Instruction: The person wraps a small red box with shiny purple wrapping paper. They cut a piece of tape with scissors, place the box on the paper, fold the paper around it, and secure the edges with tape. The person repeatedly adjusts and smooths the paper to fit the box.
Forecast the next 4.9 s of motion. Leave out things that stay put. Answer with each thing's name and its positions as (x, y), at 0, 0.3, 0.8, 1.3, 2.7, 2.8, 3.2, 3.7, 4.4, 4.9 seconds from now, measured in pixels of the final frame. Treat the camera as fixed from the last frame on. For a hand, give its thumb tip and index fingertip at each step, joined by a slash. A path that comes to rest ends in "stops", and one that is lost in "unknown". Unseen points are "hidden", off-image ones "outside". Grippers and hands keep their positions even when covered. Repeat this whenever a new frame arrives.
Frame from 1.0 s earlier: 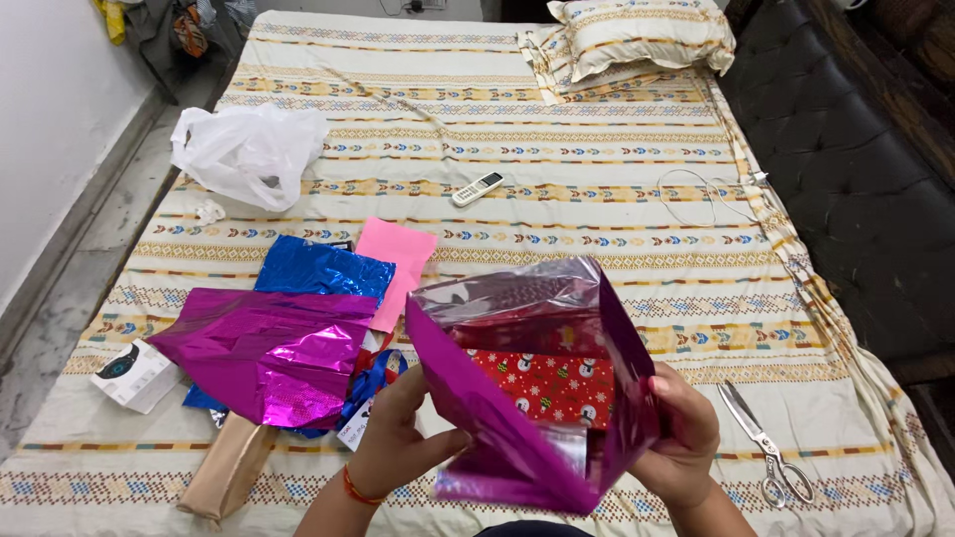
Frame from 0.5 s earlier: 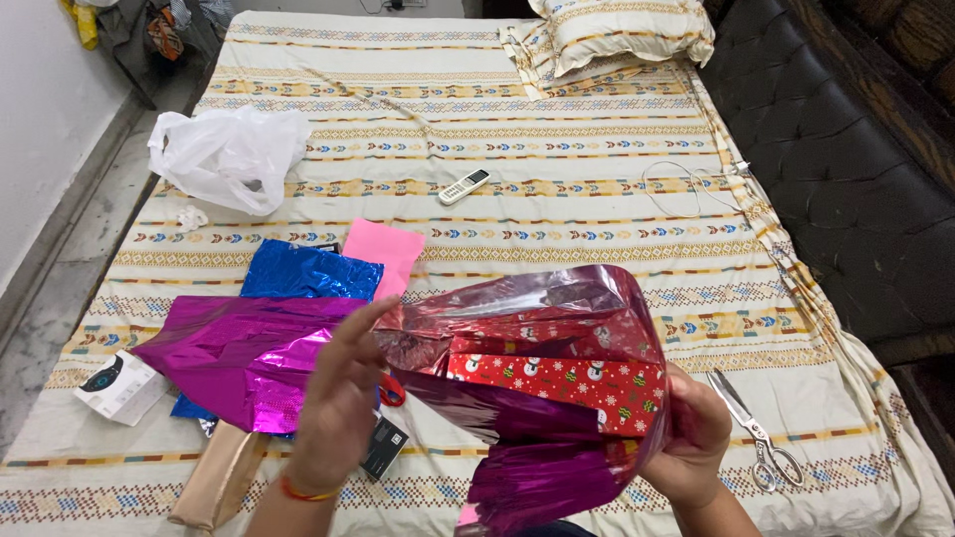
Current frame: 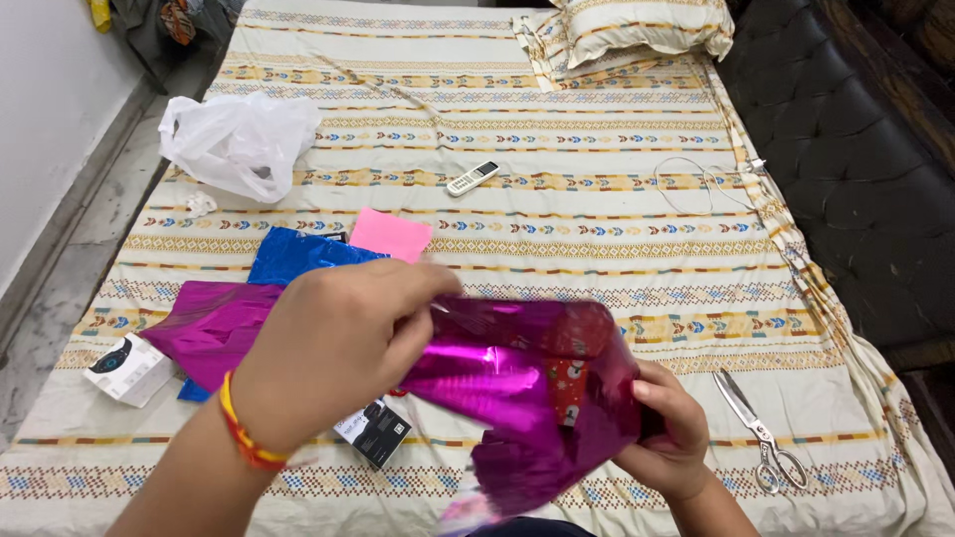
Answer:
red gift box in shiny purple wrapping paper: (537, 395) (557, 367) (540, 364) (507, 424) (509, 416) (509, 417) (511, 414) (513, 412) (514, 394) (513, 390)
left hand: (433, 305)/(452, 278) (347, 309)/(297, 246) (510, 424)/(476, 345) (482, 440)/(473, 408) (464, 441)/(485, 404) (465, 437)/(489, 403) (478, 425)/(502, 399) (487, 424)/(503, 404) (497, 399)/(497, 387) (499, 391)/(496, 387)
right hand: (593, 437)/(641, 384) (614, 432)/(671, 368) (604, 416)/(644, 353) (544, 452)/(559, 403) (549, 430)/(534, 401) (550, 434)/(533, 404) (549, 433)/(527, 400) (537, 435)/(525, 406) (533, 409)/(526, 385) (525, 412)/(529, 382)

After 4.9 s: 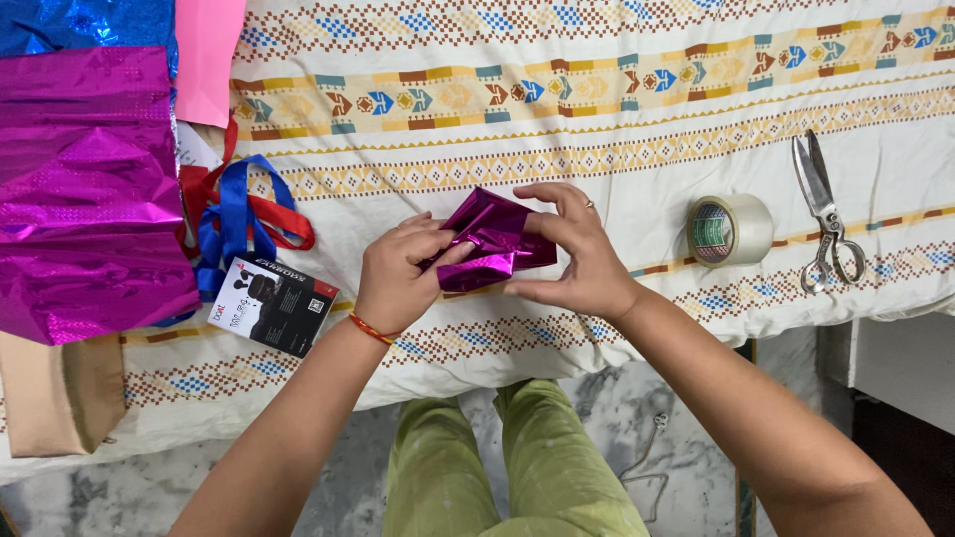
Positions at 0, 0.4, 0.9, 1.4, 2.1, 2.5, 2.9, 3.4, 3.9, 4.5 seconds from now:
red gift box in shiny purple wrapping paper: (492, 248) (489, 237) (485, 243) (481, 245) (478, 242) (484, 237) (474, 239) (474, 240) (468, 240) (482, 243)
left hand: (468, 249)/(461, 237) (462, 243)/(459, 230) (461, 259)/(467, 222) (441, 255)/(466, 231) (448, 247)/(467, 224) (447, 247)/(466, 220) (446, 247)/(465, 220) (444, 248)/(457, 240) (448, 260)/(434, 167) (461, 243)/(462, 215)
right hand: (515, 288)/(521, 234) (514, 248)/(516, 229) (514, 244)/(512, 230) (517, 249)/(506, 242) (504, 268)/(502, 243) (481, 276)/(475, 253) (481, 254)/(480, 224) (491, 255)/(489, 227) (500, 259)/(487, 241) (501, 246)/(503, 201)

